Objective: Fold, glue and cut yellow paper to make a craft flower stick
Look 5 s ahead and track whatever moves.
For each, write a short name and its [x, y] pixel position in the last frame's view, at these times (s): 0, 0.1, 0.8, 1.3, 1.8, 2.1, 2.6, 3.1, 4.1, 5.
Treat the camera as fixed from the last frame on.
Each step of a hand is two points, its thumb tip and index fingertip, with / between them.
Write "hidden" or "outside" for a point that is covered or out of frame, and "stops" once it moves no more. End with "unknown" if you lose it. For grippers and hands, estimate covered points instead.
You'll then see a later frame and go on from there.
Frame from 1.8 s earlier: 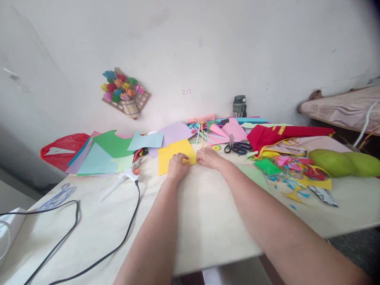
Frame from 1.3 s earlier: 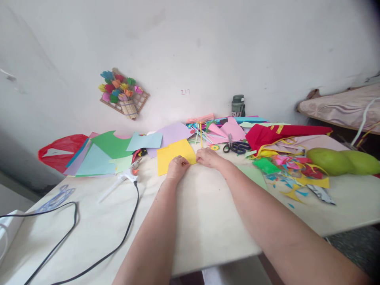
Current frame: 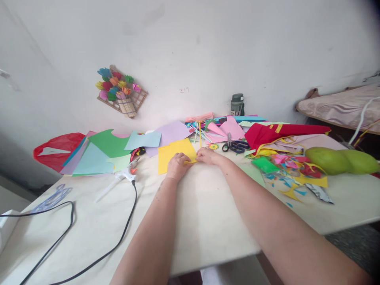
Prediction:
left hand: [191, 164]/[190, 163] [191, 163]/[190, 163] [189, 163]/[190, 165] [190, 163]/[190, 164] [189, 163]/[188, 164] [189, 164]/[187, 164] [188, 162]/[187, 165] [188, 162]/[187, 164] [188, 162]/[186, 156] [192, 161]/[183, 152]

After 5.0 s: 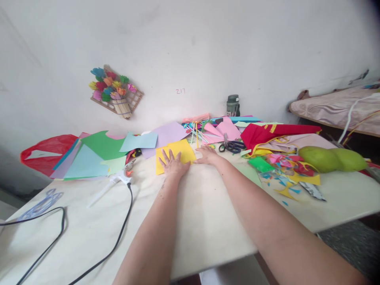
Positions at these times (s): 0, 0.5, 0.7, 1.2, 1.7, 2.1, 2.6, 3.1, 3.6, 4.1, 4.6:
left hand: [189, 162]/[180, 153] [177, 168]/[175, 165] [177, 168]/[174, 168] [177, 168]/[174, 168] [174, 169]/[172, 169] [174, 168]/[172, 169] [173, 168]/[171, 170] [173, 168]/[170, 170] [173, 169]/[169, 167] stops
right hand: [194, 163]/[196, 149] [194, 162]/[196, 149] [194, 162]/[194, 151] [184, 166]/[183, 165] [183, 165]/[185, 165] [182, 166]/[185, 165] [181, 165]/[185, 165] [181, 166]/[185, 164] [181, 166]/[183, 161] [178, 166]/[179, 164] [177, 168]/[179, 165]

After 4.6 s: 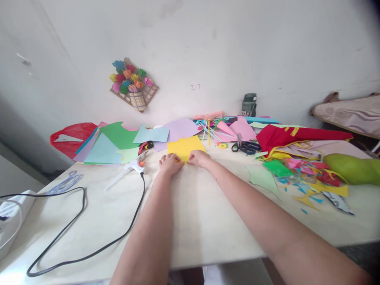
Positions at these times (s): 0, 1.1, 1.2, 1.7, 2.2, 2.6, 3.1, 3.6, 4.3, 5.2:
right hand: [188, 163]/[190, 160] [202, 159]/[200, 159] [203, 160]/[200, 159] [184, 162]/[182, 162] [179, 165]/[179, 164] [179, 165]/[179, 165] [178, 166]/[180, 165] [177, 165]/[180, 165] stops

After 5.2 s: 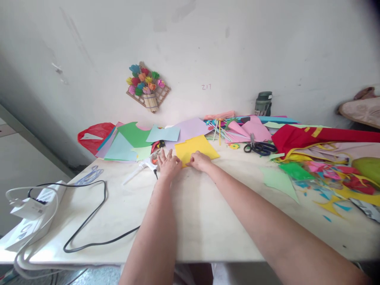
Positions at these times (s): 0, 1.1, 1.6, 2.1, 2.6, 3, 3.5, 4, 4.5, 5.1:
left hand: [181, 163]/[180, 163] [180, 162]/[175, 154] [182, 163]/[177, 156] [184, 162]/[178, 154] [184, 164]/[179, 156] [182, 164]/[180, 157] [182, 163]/[182, 152] [206, 168]/[204, 160] [200, 165]/[201, 159] [200, 163]/[202, 158]
right hand: [186, 164]/[191, 163] [184, 164]/[190, 162] [188, 163]/[194, 160] [194, 161]/[197, 150] unknown

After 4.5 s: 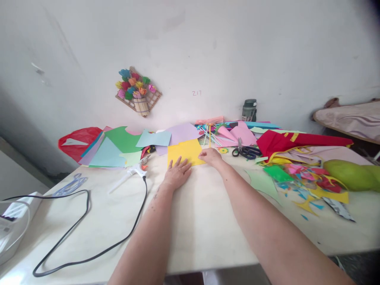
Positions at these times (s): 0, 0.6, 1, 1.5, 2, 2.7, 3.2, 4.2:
right hand: [200, 157]/[199, 157] [205, 161]/[202, 161] [203, 161]/[203, 163] [203, 161]/[204, 163] [202, 161]/[203, 163] [200, 160]/[200, 162] [201, 161]/[201, 162] [195, 163]/[196, 164]

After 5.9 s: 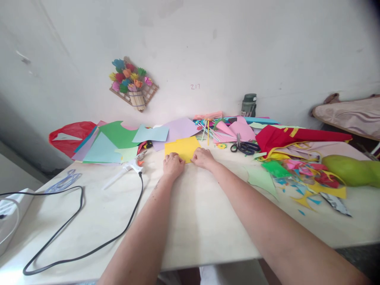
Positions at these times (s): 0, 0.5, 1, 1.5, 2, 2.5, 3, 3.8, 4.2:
left hand: [183, 161]/[182, 163] [184, 161]/[182, 163] [179, 156]/[177, 153] [185, 160]/[183, 154] [185, 160]/[183, 155] [185, 160]/[188, 155] [194, 167]/[196, 164] [197, 166]/[198, 162] [199, 166]/[198, 162]
right hand: [192, 159]/[194, 160] [188, 160]/[194, 161] [187, 160]/[193, 160] [193, 161]/[195, 162] [196, 160]/[197, 160] [195, 160]/[199, 160] [198, 159]/[201, 159] [201, 159]/[204, 159] [202, 158]/[206, 158]

